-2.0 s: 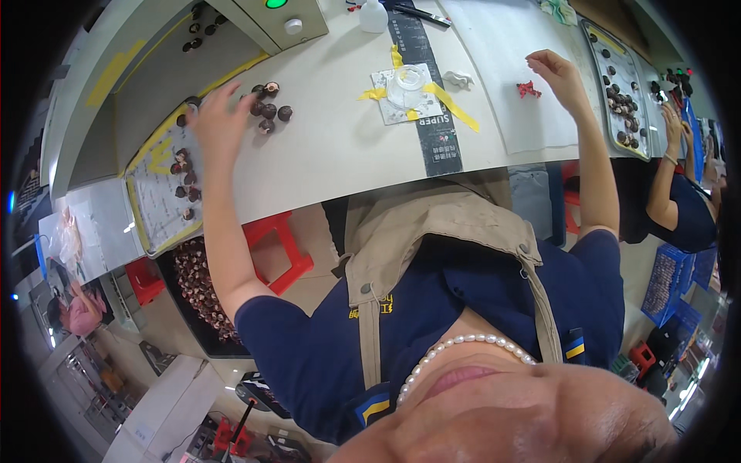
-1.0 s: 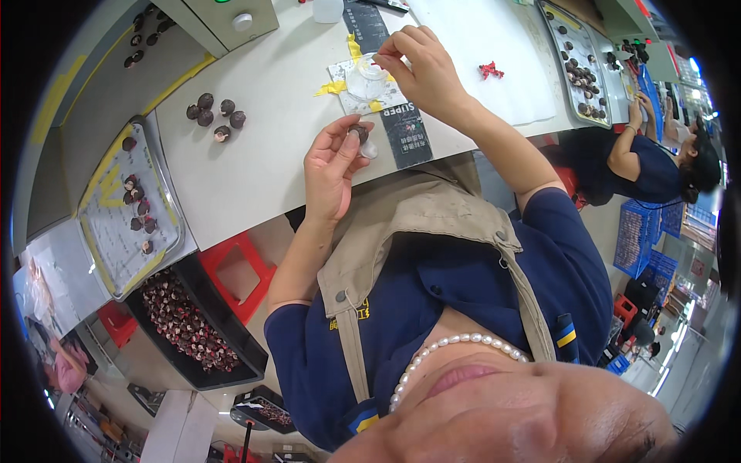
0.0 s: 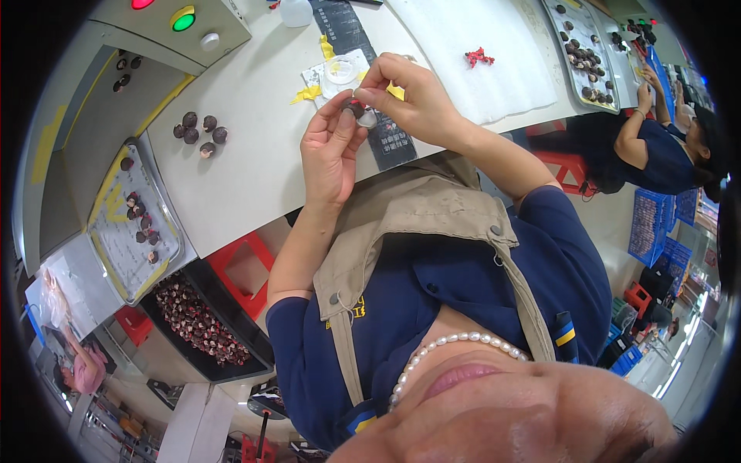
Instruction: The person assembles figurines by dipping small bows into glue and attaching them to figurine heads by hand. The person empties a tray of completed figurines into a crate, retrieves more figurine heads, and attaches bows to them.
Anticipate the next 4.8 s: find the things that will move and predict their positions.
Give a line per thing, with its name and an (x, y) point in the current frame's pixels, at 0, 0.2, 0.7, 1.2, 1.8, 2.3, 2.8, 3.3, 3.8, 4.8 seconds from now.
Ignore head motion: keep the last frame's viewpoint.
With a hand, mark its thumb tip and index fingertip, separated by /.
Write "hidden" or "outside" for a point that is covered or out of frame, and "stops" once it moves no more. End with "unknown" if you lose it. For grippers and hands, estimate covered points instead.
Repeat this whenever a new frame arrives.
dark brown figurine head: (352, 111) (352, 111) (348, 114) (380, 92) (401, 94) (391, 113) (386, 123) (391, 119) (381, 121) (390, 109)
small red bow: (357, 109) (358, 108) (365, 99) (373, 88) (388, 90) (389, 102) (385, 113) (388, 108) (380, 109) (379, 100)
left hand: (349, 114)/(346, 93) (357, 116)/(346, 95) (351, 121)/(340, 102) (361, 93)/(379, 71) (374, 87)/(405, 75) (363, 96)/(402, 101) (362, 101)/(400, 114) (359, 97)/(400, 110) (348, 102)/(388, 104) (357, 98)/(396, 90)
right hand: (360, 96)/(369, 91) (365, 101)/(373, 97) (360, 105)/(375, 105) (380, 106)/(391, 76) (399, 111)/(404, 79) (402, 99)/(388, 95) (391, 101)/(389, 109) (398, 98)/(392, 104) (396, 104)/(387, 101) (403, 120)/(394, 82)

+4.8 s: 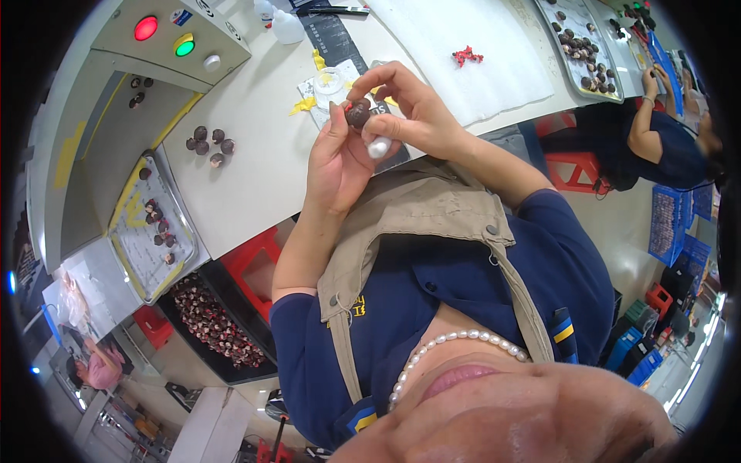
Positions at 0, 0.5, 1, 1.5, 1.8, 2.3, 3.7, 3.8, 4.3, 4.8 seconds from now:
dark brown figurine head: (358, 113) (377, 106) (381, 102) (159, 203) hidden hidden hidden hidden hidden hidden
small red bow: (347, 106) (367, 111) hidden hidden hidden hidden hidden hidden hidden hidden
dark brown figurine head: (200, 134) (200, 134) (200, 134) (200, 134) (200, 134) hidden (267, 127) stops
left hand: (328, 107)/(364, 95) (358, 106)/(379, 88) (372, 104)/(381, 87) (171, 203)/(162, 208) (146, 219)/(138, 222) (191, 155)/(189, 145) (283, 116)/(271, 107) (290, 115)/(276, 105) stops
right hand: (369, 122)/(359, 88) (383, 119)/(376, 69) (390, 116)/(384, 62) (485, 58)/(483, 51) (457, 64)/(459, 56) (465, 66)/(463, 57) (511, 41)/(511, 36) stops

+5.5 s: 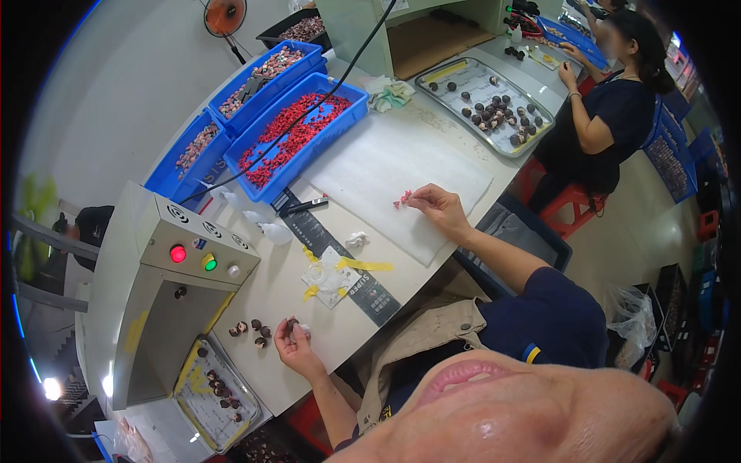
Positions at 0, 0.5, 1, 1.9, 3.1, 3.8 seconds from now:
dark brown figurine head: (291, 324) (290, 325) (290, 325) (293, 324) (291, 328) (331, 310)
right hand: (414, 202)/(411, 198) (413, 203)/(413, 200) (406, 207)/(407, 204) (407, 207)/(407, 205) (399, 214)/(400, 211) (398, 229)/(398, 225)

